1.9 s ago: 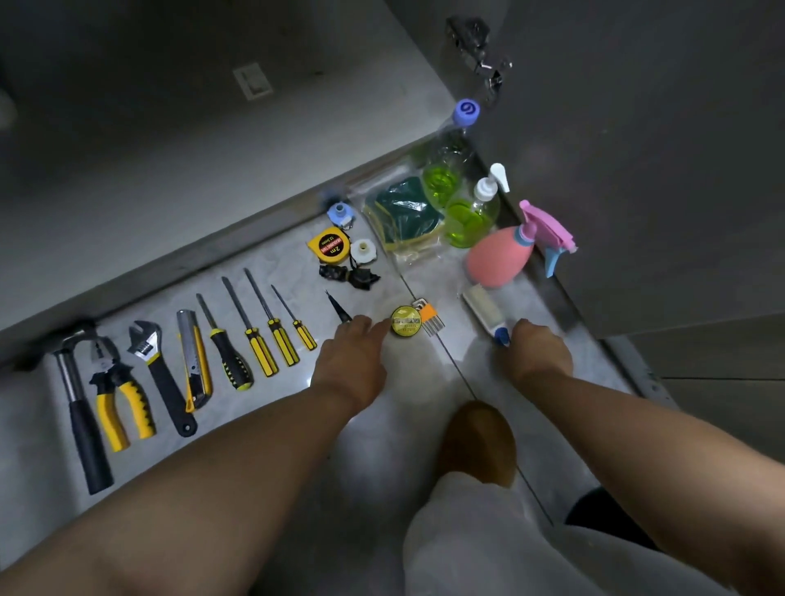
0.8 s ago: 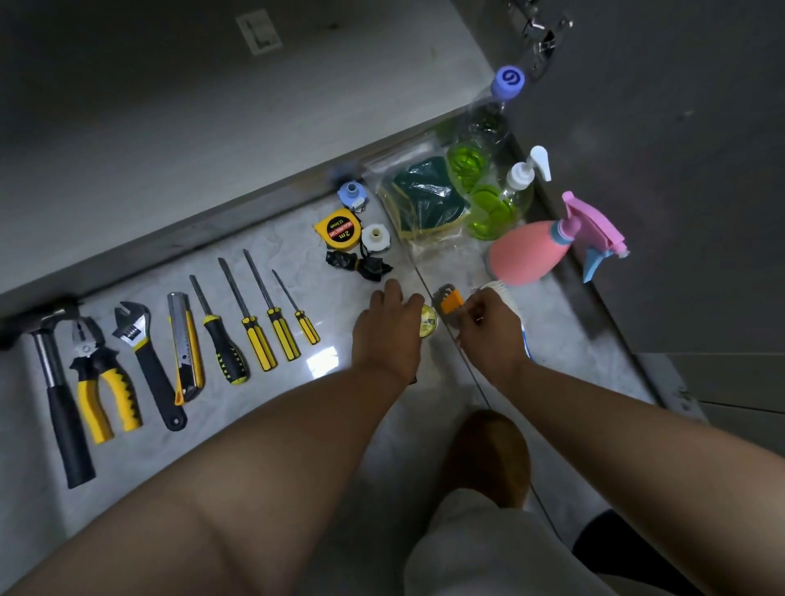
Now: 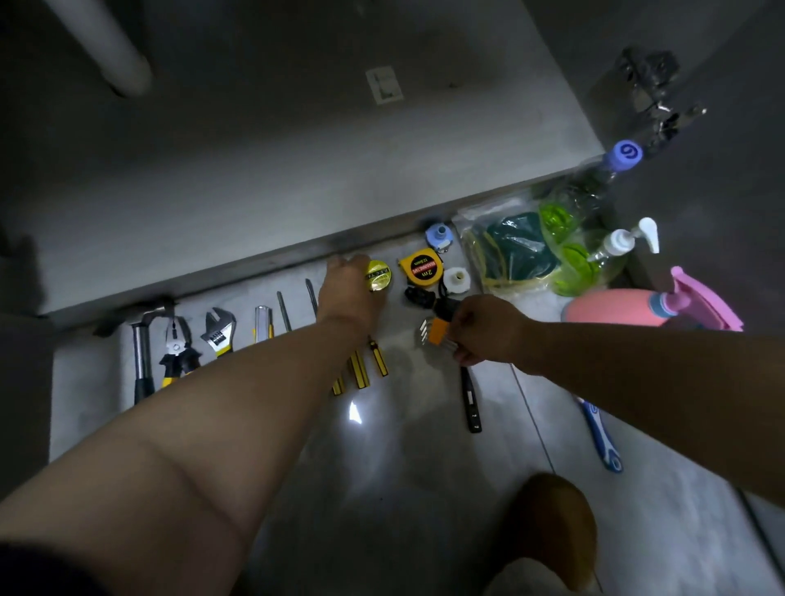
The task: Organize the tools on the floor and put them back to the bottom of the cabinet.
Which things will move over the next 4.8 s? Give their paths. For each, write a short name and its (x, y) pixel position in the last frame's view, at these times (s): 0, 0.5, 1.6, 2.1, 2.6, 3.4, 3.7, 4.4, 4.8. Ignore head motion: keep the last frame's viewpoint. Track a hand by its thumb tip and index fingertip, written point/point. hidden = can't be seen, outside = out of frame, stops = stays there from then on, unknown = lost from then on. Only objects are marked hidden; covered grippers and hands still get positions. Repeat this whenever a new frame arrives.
black-handled claw hammer: (142, 369) (142, 369) (142, 369) (142, 369) (142, 369) (142, 369) (142, 369) (142, 369) (144, 391)
tape roll with yellow label: (377, 275) (368, 259) stops
yellow tape measure: (422, 267) (422, 267) (421, 268) (406, 251) stops
black bundled strap: (429, 300) (445, 307) hidden hidden (381, 305) stops
hex key set in orange holder: (437, 331) (451, 343) (425, 333) (419, 322) stops
black voltage tester pen: (470, 397) (470, 397) (470, 397) (470, 397) (465, 383) (440, 316) (442, 320) (438, 324) (435, 327)
left hand: (381, 287)/(373, 271) (410, 311)/(438, 285) (388, 312)/(427, 271) (389, 307)/(415, 252) (398, 380)/(431, 338) (395, 380)/(423, 338) (391, 378)/(423, 337) (141, 365)/(162, 353) (135, 428)/(122, 406)
right hand: (453, 331)/(452, 341) (471, 349)/(468, 352) (439, 353)/(445, 341) (430, 344)/(436, 333) (460, 400)/(471, 386) (446, 329)/(456, 317) (450, 341)/(462, 340) (292, 336)/(309, 334) (259, 377)/(262, 380)

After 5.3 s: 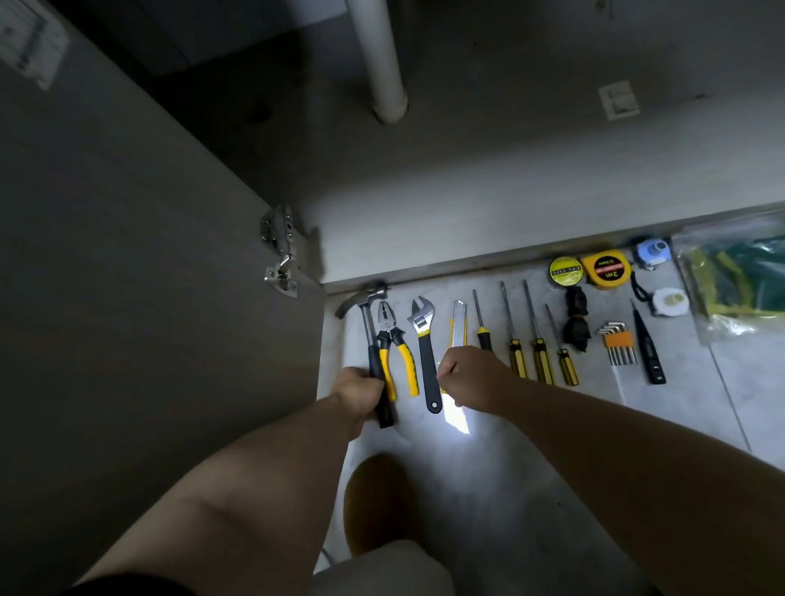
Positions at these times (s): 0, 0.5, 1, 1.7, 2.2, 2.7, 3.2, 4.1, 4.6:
black-handled claw hammer: (374, 356) (434, 358) (465, 361) (520, 282) (530, 190) (403, 209) (342, 199) (318, 186) (319, 193)
yellow-handled pliers: (392, 347) (392, 347) (396, 348) (466, 308) (499, 245) (433, 227) (464, 221) (433, 209) (428, 204)
left hand: (379, 388)/(385, 382) (430, 390)/(433, 385) (421, 374)/(380, 356) (484, 331)/(492, 331) (583, 277)/(539, 255) (462, 247)/(394, 206) (349, 242)/(341, 224) (327, 224)/(319, 193) (377, 199)/(377, 199)
right hand: (455, 381)/(458, 389) (422, 374)/(428, 377) (458, 382)/(459, 383) (507, 304)/(511, 307) (532, 202)/(495, 250) (432, 233)/(444, 219) (466, 220)/(455, 216) (434, 213)/(430, 200) (430, 212)/(426, 201)

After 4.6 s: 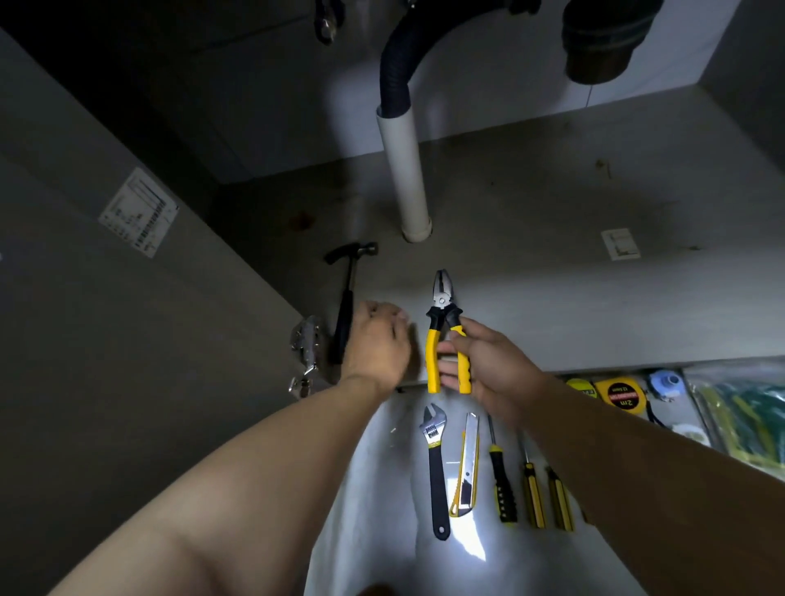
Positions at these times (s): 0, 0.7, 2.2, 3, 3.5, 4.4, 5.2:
yellow-handled pliers: (445, 329) (421, 311) (384, 304) (384, 304) (384, 304) (384, 304) (379, 291)
adjustable wrench: (437, 469) (437, 469) (438, 456) (427, 433) (420, 313) (422, 299) (421, 295)
yellow utility knife: (466, 465) (466, 465) (469, 445) (526, 402) (502, 325) (458, 297) (449, 300)
left hand: (399, 316)/(398, 314) (440, 346)/(425, 320) (445, 495)/(428, 480) (391, 451)/(404, 461) (419, 331)/(422, 327) (428, 337)/(413, 310) (382, 336)/(382, 294)
right hand: (447, 336)/(443, 328) (449, 324)/(436, 316) (459, 496)/(451, 462) (530, 452)/(522, 434) (505, 361)/(495, 346) (454, 333)/(461, 306) (456, 333)/(456, 307)

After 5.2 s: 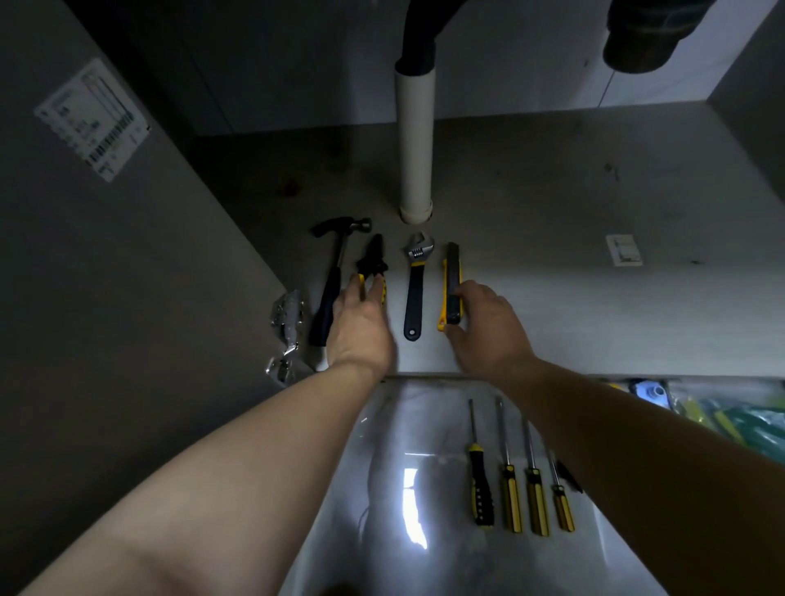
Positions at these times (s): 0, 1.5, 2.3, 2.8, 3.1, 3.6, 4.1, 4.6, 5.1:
screwdriver with black dotted grip: (478, 467) (491, 503) (502, 269) (497, 277) (491, 278) (494, 282) (530, 279) stops
yellow striped screwdriver: (508, 469) (542, 518) (540, 292) (515, 285) (509, 278) stops
yellow striped screwdriver: (534, 472) (534, 472) (534, 472) (534, 472) (534, 472) (534, 472) (534, 472) (524, 479) (545, 436)
small yellow screwdriver: (558, 490) (558, 490) (558, 490) (558, 490) (558, 490) (558, 490) (558, 490) (560, 502) (633, 418)
left hand: (371, 319)/(375, 273) (475, 561)/(495, 509) (511, 313)/(506, 273) (500, 316)/(499, 277) (495, 318)/(488, 275) (495, 323)/(487, 279) (526, 524)/(542, 479) (520, 550)/(532, 499) (530, 510)/(555, 458)
right hand: (451, 323)/(454, 296) (571, 571)/(586, 573) (547, 334)/(565, 343) (517, 313)/(533, 321) (515, 306)/(529, 314) (545, 319)/(551, 333) (575, 521)/(587, 512) (543, 525)/(561, 534) (622, 443)/(641, 451)

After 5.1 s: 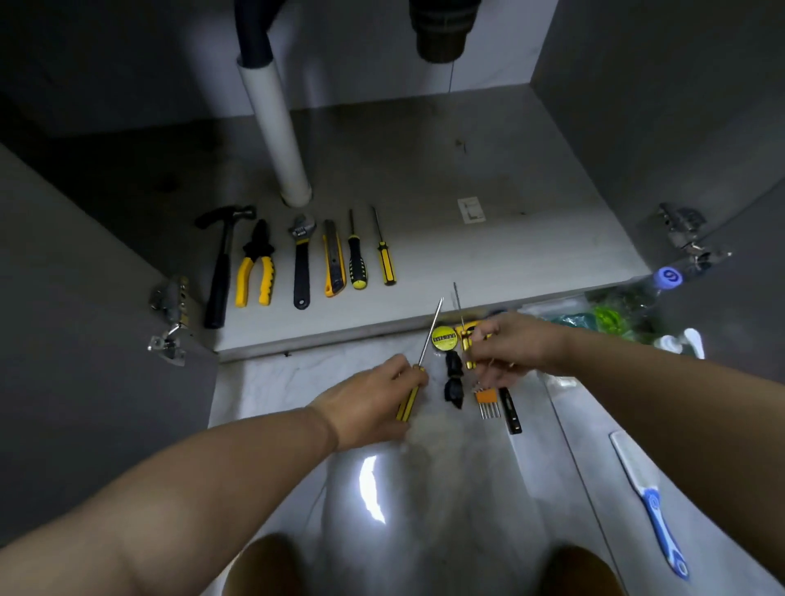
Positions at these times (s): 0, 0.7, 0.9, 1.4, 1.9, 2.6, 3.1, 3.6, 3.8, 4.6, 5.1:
yellow striped screwdriver: (418, 366) (407, 241) (408, 241) (403, 242) stops
small yellow screwdriver: (464, 332) (431, 243) (429, 247) stops
tape roll with yellow label: (444, 337) (444, 337) (444, 337) (444, 337) (444, 337) (444, 337) (433, 361) (469, 263) (461, 265) stops
black bundled strap: (454, 379) (454, 379) (454, 379) (454, 379) (454, 379) (450, 377) (406, 384) (422, 365) (434, 351) (441, 228) (446, 224)
left hand: (407, 423)/(423, 379) (431, 274)/(420, 245) (432, 270)/(421, 243) (427, 274)/(410, 241) (426, 280)/(408, 241) (444, 400)/(458, 371) (391, 402)/(394, 396) (419, 372)/(425, 361) (425, 356)/(441, 351) (417, 250)/(424, 239) (418, 268)/(430, 255)
right hand: (465, 355)/(476, 357) (440, 252)/(448, 260) (438, 258)/(443, 263) (433, 262)/(436, 261) (438, 259)/(444, 264) (469, 360)/(451, 337) (447, 371)/(431, 339) (456, 278)/(464, 249) (458, 278)/(458, 249) (444, 242)/(446, 240) (473, 226)/(473, 218)

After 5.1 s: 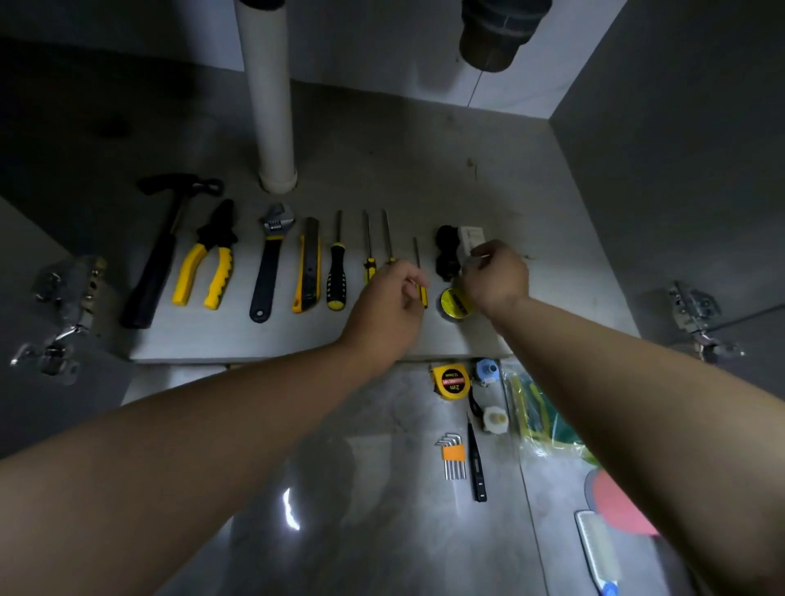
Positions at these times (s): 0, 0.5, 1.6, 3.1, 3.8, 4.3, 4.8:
yellow tape measure: (451, 380) (451, 380) (459, 390) (378, 192) (366, 198) (388, 183) (377, 184)
hex key set in orange holder: (453, 453) (453, 453) hidden (451, 213) (427, 209) hidden hidden
left hand: (411, 300)/(428, 289) (454, 443)/(455, 443) (426, 402)/(466, 369) (399, 212)/(373, 183) (376, 219)/(357, 180) (387, 222)/(371, 166) (320, 208)/(335, 196)
right hand: (477, 262)/(477, 252) (529, 432)/(530, 440) (454, 477)/(454, 442) (463, 214)/(464, 212) (438, 207)/(447, 196) (376, 209)/(397, 183) (385, 197)/(381, 175)

